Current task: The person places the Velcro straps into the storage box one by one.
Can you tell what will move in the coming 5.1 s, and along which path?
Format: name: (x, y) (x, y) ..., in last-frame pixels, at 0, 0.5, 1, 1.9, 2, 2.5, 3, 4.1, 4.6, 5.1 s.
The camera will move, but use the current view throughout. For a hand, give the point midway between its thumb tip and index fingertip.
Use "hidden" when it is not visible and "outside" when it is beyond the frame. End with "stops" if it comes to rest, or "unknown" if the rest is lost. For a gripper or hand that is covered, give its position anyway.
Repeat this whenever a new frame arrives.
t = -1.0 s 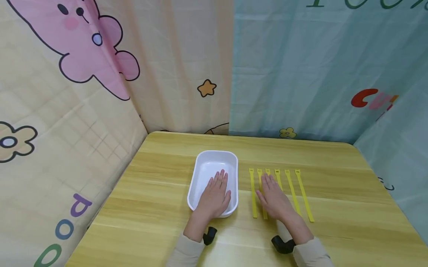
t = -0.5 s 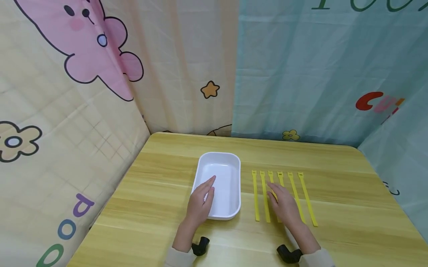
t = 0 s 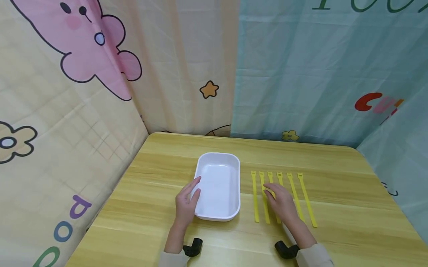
yellow Velcro strap: (255, 197) (255, 197) (255, 197) (255, 197) (255, 196) (253, 196) (252, 196) (249, 194) (249, 188) (248, 184)
left hand: (198, 185) (189, 186) (195, 190) (195, 195) stops
right hand: (263, 190) (259, 181) (256, 173) (251, 174) (251, 175) (251, 175) (250, 175) (251, 173) (251, 166) (251, 160)

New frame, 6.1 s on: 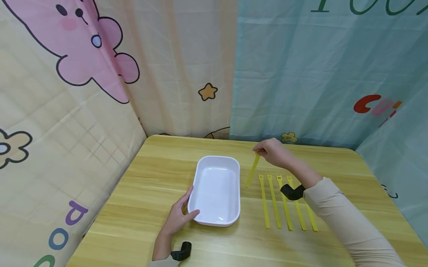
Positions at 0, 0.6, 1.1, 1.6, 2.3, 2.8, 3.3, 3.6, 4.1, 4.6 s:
yellow Velcro strap: (253, 169) (255, 154) (241, 161) (228, 175) (216, 189) (211, 193) (206, 190) stops
right hand: (254, 153) (259, 139) (247, 144) (232, 159) (218, 172) (214, 175) (209, 172) (208, 171) (207, 166) (207, 164)

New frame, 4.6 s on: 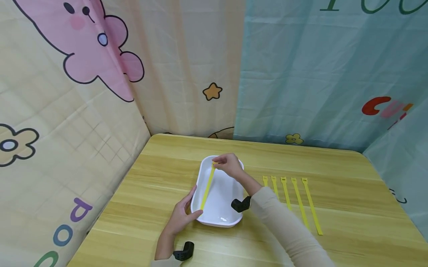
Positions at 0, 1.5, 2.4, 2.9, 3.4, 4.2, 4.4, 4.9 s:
right hand: (211, 164) (212, 167) (212, 165) (219, 157) (235, 156) (252, 158) (256, 160) (262, 167)

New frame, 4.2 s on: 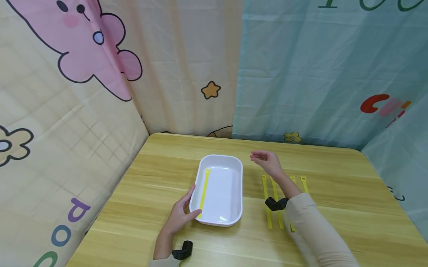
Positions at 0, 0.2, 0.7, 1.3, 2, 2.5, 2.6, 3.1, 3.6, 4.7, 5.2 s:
yellow Velcro strap: (267, 201) (267, 201) (267, 201) (267, 201) (267, 201) (267, 201) (267, 201) (267, 201) (265, 200) (266, 192) (266, 190)
right hand: (251, 157) (254, 159) (261, 166) (264, 174) (263, 177) (263, 177) (263, 177) (262, 177) (261, 175) (264, 167) (264, 164)

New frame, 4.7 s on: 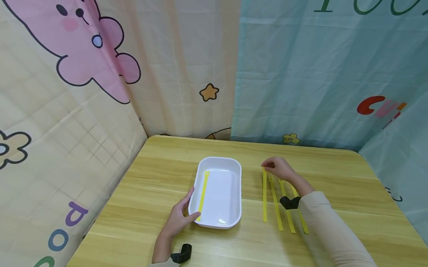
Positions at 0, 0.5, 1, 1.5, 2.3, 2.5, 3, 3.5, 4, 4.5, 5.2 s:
yellow Velcro strap: (265, 194) (265, 192) (266, 188) (266, 185) (267, 178) (266, 178) (266, 174) (264, 168) (254, 165) (241, 173) (223, 182)
right hand: (263, 168) (263, 166) (264, 163) (265, 160) (267, 157) (267, 157) (269, 154) (268, 149) (259, 145) (247, 148) (227, 163)

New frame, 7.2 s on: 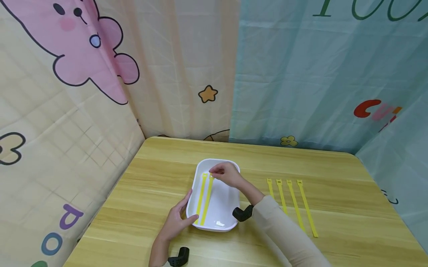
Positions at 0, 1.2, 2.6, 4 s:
right hand: (209, 174) (209, 170) (210, 173) (230, 160)

